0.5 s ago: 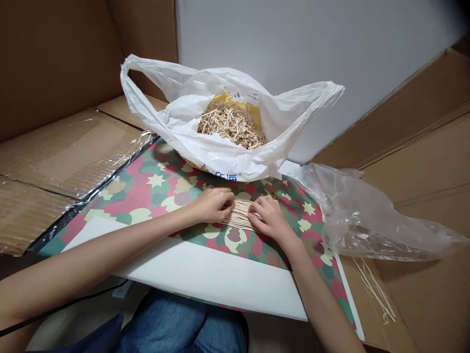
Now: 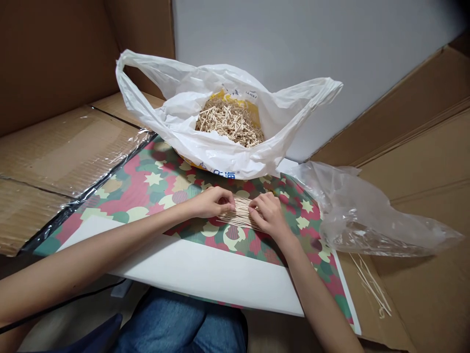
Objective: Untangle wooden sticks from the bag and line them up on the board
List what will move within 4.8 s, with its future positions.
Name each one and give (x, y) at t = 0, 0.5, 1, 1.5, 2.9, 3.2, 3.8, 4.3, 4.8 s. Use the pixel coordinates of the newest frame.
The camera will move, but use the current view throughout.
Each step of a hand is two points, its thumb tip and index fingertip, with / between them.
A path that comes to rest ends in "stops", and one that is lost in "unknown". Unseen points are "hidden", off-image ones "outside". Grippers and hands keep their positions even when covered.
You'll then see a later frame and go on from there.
thin beige cord-like stick: hidden (242, 204) (244, 208) (245, 210) (246, 209) (245, 211) (237, 221) (237, 219) (245, 213)
left hand: (237, 209)/(233, 212) (244, 205)/(243, 205) (244, 201)/(242, 201) (246, 204)/(243, 203) (248, 215)/(245, 215) (249, 213)/(240, 214) (239, 224)/(229, 224) (238, 224)/(231, 226) (245, 210)/(242, 212)
right hand: (251, 207)/(251, 211) (246, 211)/(244, 217) (244, 209)/(243, 212) (244, 210)/(244, 213) (248, 208)/(248, 214) (248, 213)/(250, 220) (240, 224)/(238, 230) (239, 222)/(240, 227) (244, 212)/(249, 219)

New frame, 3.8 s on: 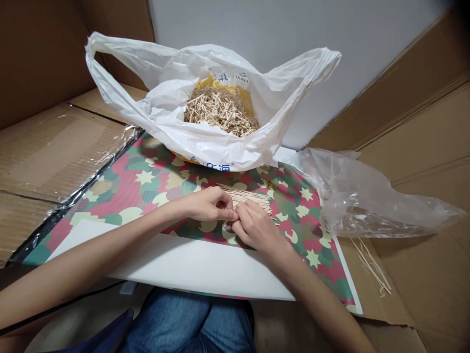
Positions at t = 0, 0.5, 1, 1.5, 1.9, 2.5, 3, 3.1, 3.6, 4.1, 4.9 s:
thin beige cord-like stick: (234, 215) (233, 213) (241, 207) (241, 205) (242, 204) (242, 205) (242, 203) (242, 203) (243, 209) (239, 214) (244, 213)
left hand: (236, 218)/(226, 219) (235, 218)/(228, 221) (241, 203)/(238, 205) (240, 200)/(238, 202) (240, 200)/(238, 203) (245, 205)/(240, 204) (241, 204)/(244, 199) (240, 205)/(244, 203) (244, 210)/(239, 211) (243, 216)/(235, 219) (235, 212)/(237, 215)
right hand: (238, 218)/(236, 224) (236, 216)/(238, 221) (241, 206)/(247, 212) (244, 206)/(248, 212) (245, 206)/(248, 210) (245, 205)/(249, 210) (244, 202)/(248, 208) (244, 203)/(248, 208) (244, 205)/(248, 209) (240, 210)/(243, 217) (245, 209)/(249, 218)

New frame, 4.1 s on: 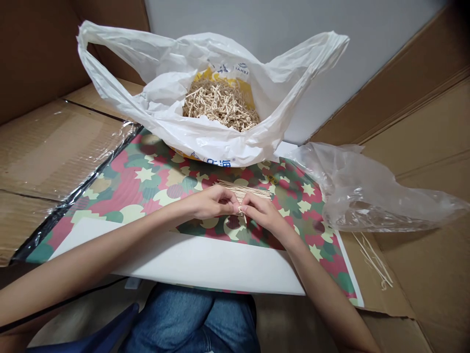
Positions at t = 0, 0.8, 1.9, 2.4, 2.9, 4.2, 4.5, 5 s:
left hand: (245, 212)/(237, 215) (237, 208)/(239, 211) (241, 213)/(233, 213) (236, 203)/(234, 208) (237, 206)/(236, 209) (245, 204)/(242, 207) (242, 196)/(237, 198) (252, 205)/(245, 207)
right hand: (241, 207)/(245, 213) (247, 205)/(251, 214) (244, 206)/(247, 216) (254, 209)/(246, 202) (239, 212)/(239, 211) (247, 207)/(251, 213) (252, 202)/(256, 208) (248, 202)/(246, 217)

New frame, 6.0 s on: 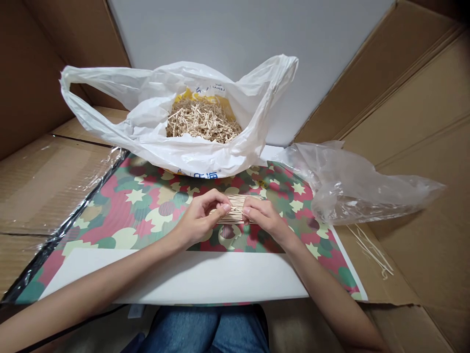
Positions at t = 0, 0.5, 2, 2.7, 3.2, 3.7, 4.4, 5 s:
thin beige cord-like stick: (236, 210) (235, 214) (239, 227) (232, 216) hidden hidden hidden hidden
left hand: (232, 207)/(230, 209) (233, 213)/(232, 214) (237, 225)/(219, 241) (227, 210)/(223, 217) (216, 145)/(213, 146) (219, 194)/(219, 197) (220, 208)/(219, 209) (229, 211)/(234, 204)
right hand: (244, 209)/(248, 222) (239, 209)/(236, 219) (243, 225)/(252, 237) (255, 201)/(248, 211) (245, 198)/(241, 204) (250, 193)/(248, 188) (239, 207)/(240, 208) (239, 209)/(236, 214)

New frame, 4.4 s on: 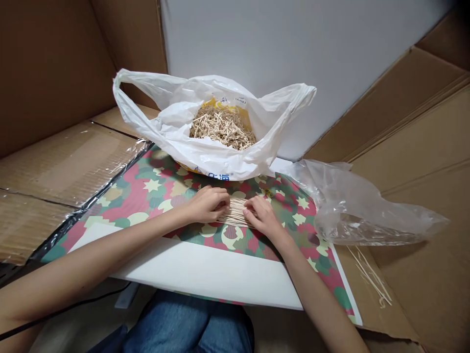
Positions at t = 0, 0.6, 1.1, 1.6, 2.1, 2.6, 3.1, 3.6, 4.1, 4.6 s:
thin beige cord-like stick: hidden (234, 205) (241, 209) (239, 209) (240, 215) (241, 210) (240, 208) (239, 209) (241, 212) (242, 213)
left hand: (228, 207)/(226, 208) (238, 210)/(242, 205) (238, 211)/(246, 205) (239, 209)/(242, 205) (239, 206)/(237, 206) (239, 211)/(241, 209) (239, 202)/(234, 201) (234, 195)/(229, 194) (241, 218)/(238, 218) (244, 219)/(239, 219)
right hand: (245, 210)/(246, 211) (246, 211)/(242, 215) (247, 210)/(240, 214) (242, 215)/(239, 223) (243, 213)/(237, 221) (243, 215)/(243, 221) (246, 212)/(244, 218) (245, 215)/(248, 221) (244, 211)/(246, 217) (244, 213)/(245, 218)

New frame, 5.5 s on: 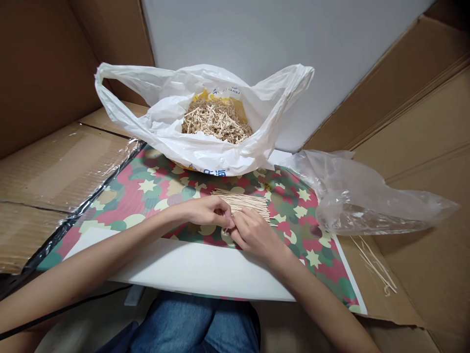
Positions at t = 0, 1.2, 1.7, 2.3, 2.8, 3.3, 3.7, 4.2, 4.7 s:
thin beige cord-like stick: (231, 224) (236, 216) (238, 210) (232, 205) (235, 212) (235, 213) (235, 210) (240, 211) (239, 215)
left hand: (235, 226)/(228, 229) (236, 212)/(230, 211) (233, 212)/(231, 215) (236, 209)/(231, 215) (233, 209)/(232, 214) (233, 211)/(232, 215) (235, 213)/(234, 219) (237, 210)/(233, 202) (236, 208)/(232, 212)
right hand: (233, 227)/(236, 234) (237, 211)/(240, 217) (246, 204)/(245, 210) (242, 213)/(241, 215) (241, 215)/(241, 211) (239, 217)/(238, 211) (240, 217)/(236, 215) (241, 213)/(244, 217) (240, 216)/(245, 218)

